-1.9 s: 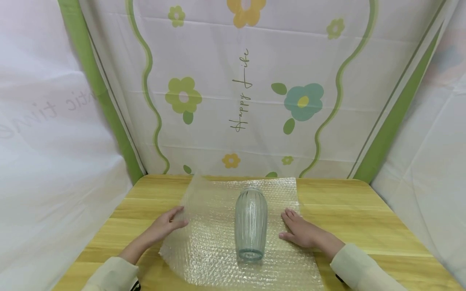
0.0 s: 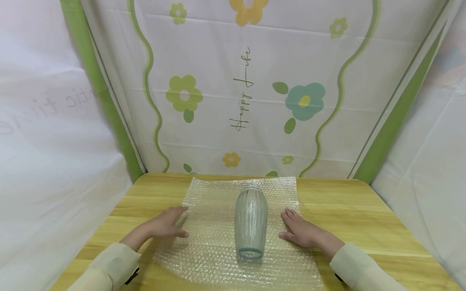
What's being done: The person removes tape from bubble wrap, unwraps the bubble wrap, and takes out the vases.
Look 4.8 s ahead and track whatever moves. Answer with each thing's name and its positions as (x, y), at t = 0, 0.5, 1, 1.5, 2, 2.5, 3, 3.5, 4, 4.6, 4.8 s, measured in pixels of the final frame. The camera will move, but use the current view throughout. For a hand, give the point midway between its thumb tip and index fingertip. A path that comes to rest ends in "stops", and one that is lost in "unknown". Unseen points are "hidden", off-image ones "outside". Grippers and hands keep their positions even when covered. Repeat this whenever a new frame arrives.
ribbed clear glass vase: (251, 223) (251, 223) (251, 223) (251, 223) (251, 223) (252, 223) (251, 223) (251, 224) (250, 223) (247, 212) (245, 208)
left hand: (186, 222) (209, 202) (228, 192) (238, 201) (243, 202) (248, 204) (251, 207) (247, 207) (246, 208) (246, 199) (242, 194)

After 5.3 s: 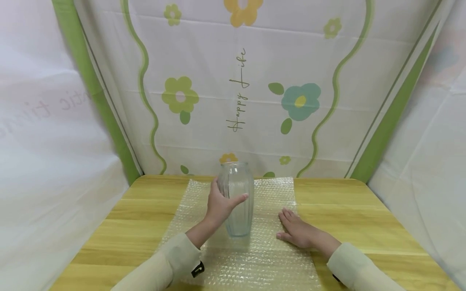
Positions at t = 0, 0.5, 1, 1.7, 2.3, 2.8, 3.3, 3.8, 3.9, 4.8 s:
ribbed clear glass vase: (237, 198) (228, 187) (214, 180) (186, 173) (161, 178) (148, 180) (138, 183) (130, 187) (129, 187) (125, 191)
left hand: (233, 185) (224, 180) (211, 177) (182, 170) (155, 171) (141, 173) (131, 176) (123, 179) (122, 180) (118, 184)

